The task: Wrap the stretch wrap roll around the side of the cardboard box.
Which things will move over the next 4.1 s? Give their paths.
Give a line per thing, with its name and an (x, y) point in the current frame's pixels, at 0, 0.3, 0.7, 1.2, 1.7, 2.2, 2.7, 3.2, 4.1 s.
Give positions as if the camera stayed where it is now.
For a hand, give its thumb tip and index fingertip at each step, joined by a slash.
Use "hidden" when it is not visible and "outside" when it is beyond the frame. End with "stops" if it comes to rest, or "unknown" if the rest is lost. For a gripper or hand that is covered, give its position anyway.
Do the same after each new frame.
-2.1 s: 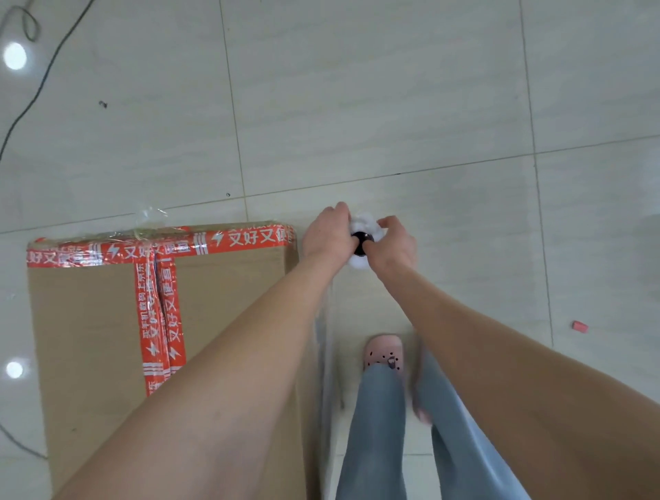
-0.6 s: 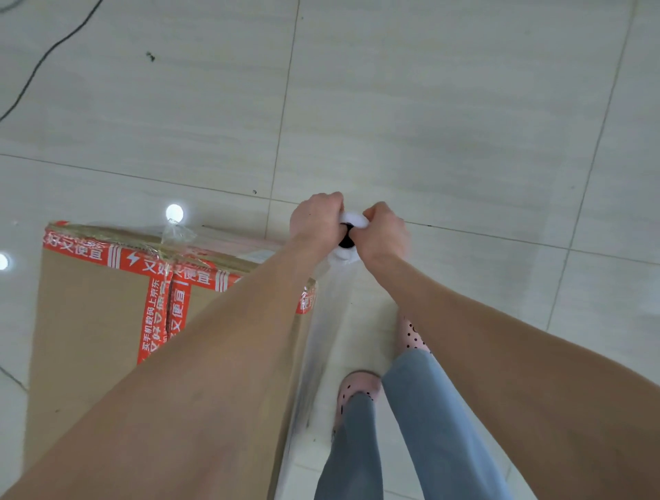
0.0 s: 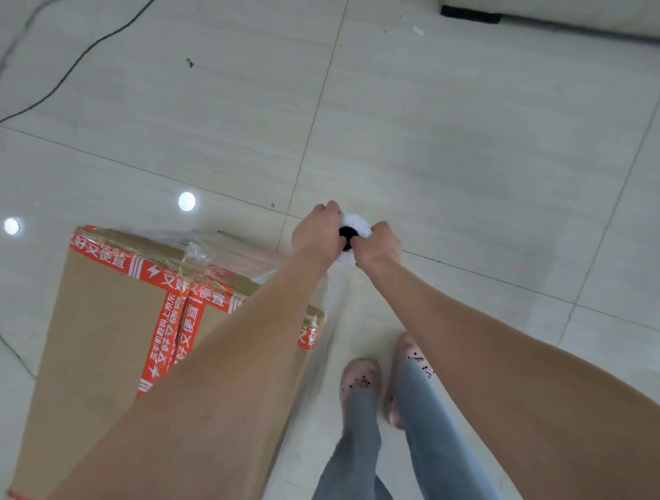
stretch wrap roll: (349, 237) (352, 229) (329, 192) (319, 189) (276, 150) (263, 146) (208, 157) (189, 154) (160, 160)
left hand: (338, 232)/(333, 216) (343, 211)/(350, 204) (319, 192)/(308, 188) (309, 182)/(311, 166) (266, 154)/(254, 158) (244, 141)/(245, 138) (200, 164)/(191, 170) (171, 153)/(172, 152) (144, 158)/(146, 156)
right hand: (359, 240)/(367, 236) (358, 230)/(369, 221) (340, 185)/(341, 171) (324, 187)/(332, 174) (284, 136)/(276, 126) (263, 137)/(262, 129) (212, 150)/(220, 139) (183, 138)/(183, 136) (153, 149)/(157, 143)

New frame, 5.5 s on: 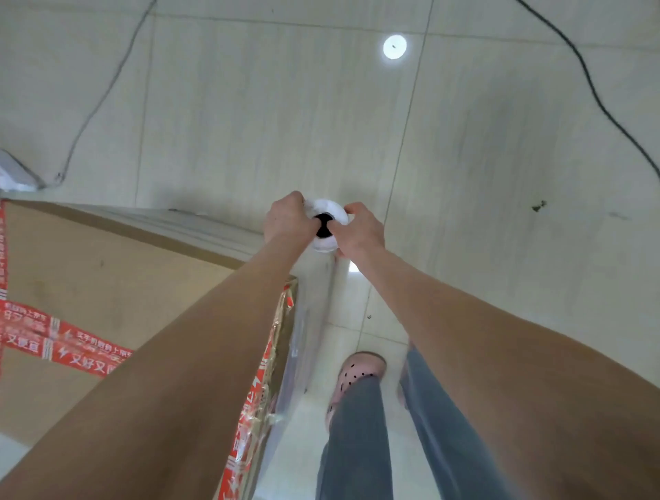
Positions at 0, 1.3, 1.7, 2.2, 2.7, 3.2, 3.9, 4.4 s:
stretch wrap roll: (324, 224) (292, 174) (281, 163) (264, 148) (228, 131) (220, 131) (162, 132) (148, 125)
left hand: (313, 218)/(303, 210) (275, 167)/(273, 152) (266, 155)/(261, 151) (250, 146)/(244, 133) (218, 136)/(211, 139) (205, 135)/(201, 122) (157, 138)/(156, 156) (131, 127)/(132, 124)
right hand: (332, 222)/(338, 213) (300, 168)/(307, 156) (286, 137)/(285, 136) (264, 139)/(271, 128) (225, 106)/(222, 106) (215, 123)/(219, 118) (158, 119)/(175, 107) (143, 108)/(143, 106)

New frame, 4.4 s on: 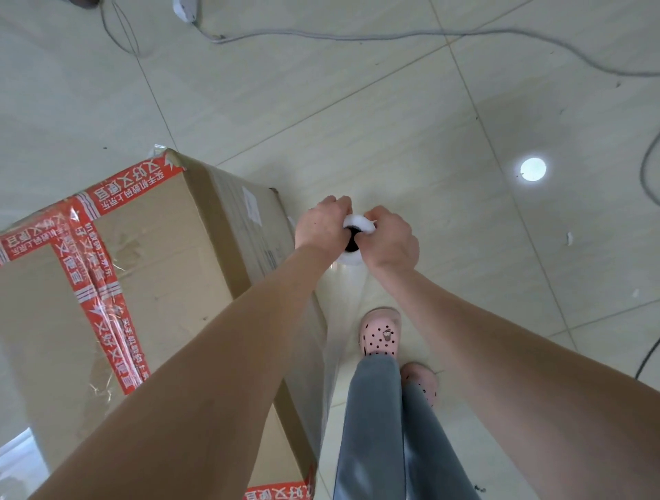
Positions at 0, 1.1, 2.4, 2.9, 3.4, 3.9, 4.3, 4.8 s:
stretch wrap roll: (353, 238) (315, 173) (271, 129) (238, 107) (208, 101) (165, 82) (163, 83) (127, 82)
left hand: (340, 223)/(343, 215) (302, 173)/(292, 174) (261, 128)/(264, 117) (223, 106)/(222, 107) (193, 98)/(202, 86) (156, 88)/(154, 99) (146, 83)/(151, 70) (119, 89)/(112, 93)
right hand: (367, 231)/(366, 215) (328, 155)/(320, 142) (271, 128)/(275, 115) (242, 91)/(238, 85) (206, 97)/(212, 84) (166, 76)/(176, 68) (167, 77)/(161, 74) (123, 61)/(121, 61)

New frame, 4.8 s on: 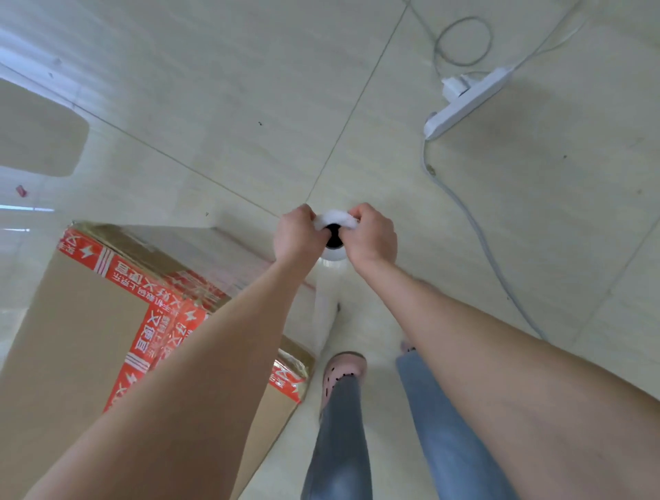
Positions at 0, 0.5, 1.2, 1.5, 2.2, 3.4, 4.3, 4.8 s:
stretch wrap roll: (334, 235) (309, 217) (276, 193) (240, 176) (215, 174) (149, 154) (126, 155) (80, 176)
left hand: (322, 229)/(314, 224) (296, 210)/(300, 193) (258, 191)/(257, 189) (231, 180)/(229, 197) (199, 173)/(201, 169) (140, 161)/(138, 168) (117, 166)/(118, 163) (74, 184)/(82, 196)
right hand: (349, 228)/(348, 214) (317, 210)/(310, 208) (283, 179)/(277, 177) (242, 170)/(258, 163) (218, 166)/(216, 157) (147, 141)/(151, 130) (124, 152)/(128, 156) (72, 167)/(85, 154)

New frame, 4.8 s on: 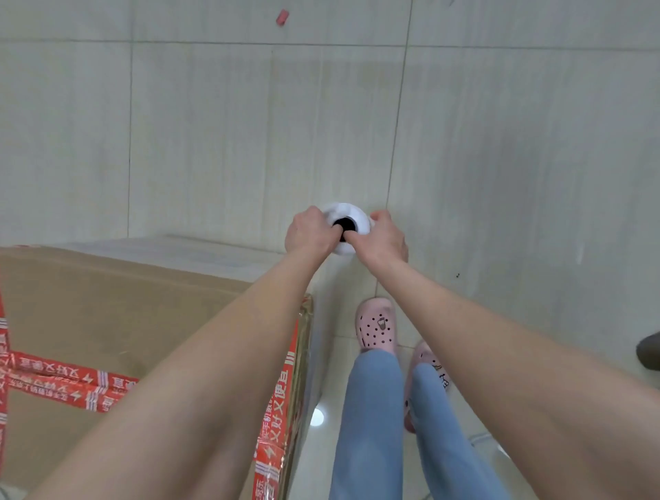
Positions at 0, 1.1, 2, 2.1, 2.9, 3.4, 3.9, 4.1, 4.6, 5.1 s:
stretch wrap roll: (344, 228) (305, 180) (255, 139) (260, 136) (203, 132) (182, 136) (138, 140) (133, 143) (115, 152) (72, 161)
left hand: (334, 228)/(323, 231) (294, 179)/(288, 173) (244, 143)/(232, 137) (242, 134)/(240, 124) (193, 140)/(188, 146) (162, 132)/(165, 127) (132, 148)/(132, 161) (124, 148)/(116, 148) (96, 156)/(100, 154) (67, 169)/(83, 187)
right hand: (351, 229)/(369, 216) (309, 178)/(319, 168) (260, 127)/(258, 116) (263, 125)/(258, 117) (201, 121)/(207, 107) (178, 127)/(181, 116) (136, 130)/(146, 118) (132, 133)/(135, 125) (108, 140)/(111, 137) (61, 152)/(71, 142)

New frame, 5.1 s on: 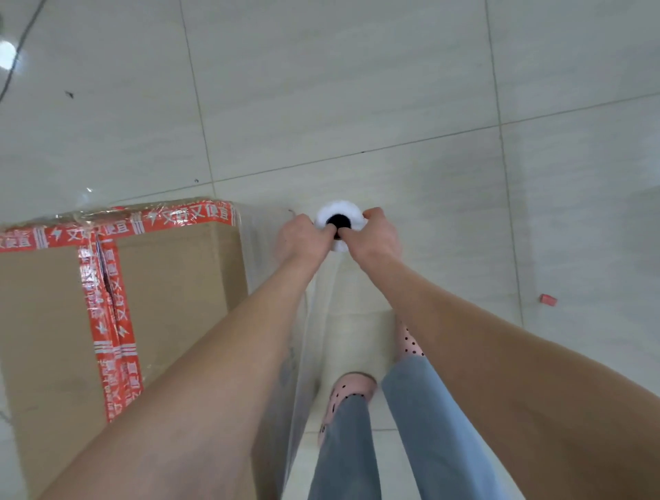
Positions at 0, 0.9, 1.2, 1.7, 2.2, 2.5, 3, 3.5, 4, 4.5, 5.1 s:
stretch wrap roll: (339, 226) (325, 190) (287, 163) (282, 156) (252, 126) (245, 118) (192, 99) (197, 91) (140, 94) (130, 99) (93, 116)
left hand: (329, 225)/(315, 235) (309, 182)/(305, 178) (277, 165)/(263, 175) (263, 145)/(266, 143) (240, 126)/(230, 127) (223, 109)/(226, 105) (184, 106)/(175, 115) (172, 86)/(173, 84) (137, 104)/(133, 117) (112, 101)/(121, 101) (86, 120)/(82, 128)
right hand: (345, 227)/(360, 214) (338, 179)/(335, 164) (293, 161)/(312, 158) (292, 143)/(289, 135) (255, 118)/(269, 106) (246, 111)/(254, 101) (195, 89)/(200, 76) (197, 79)/(197, 76) (140, 82)/(145, 69) (128, 87)/(128, 83) (87, 107)/(100, 98)

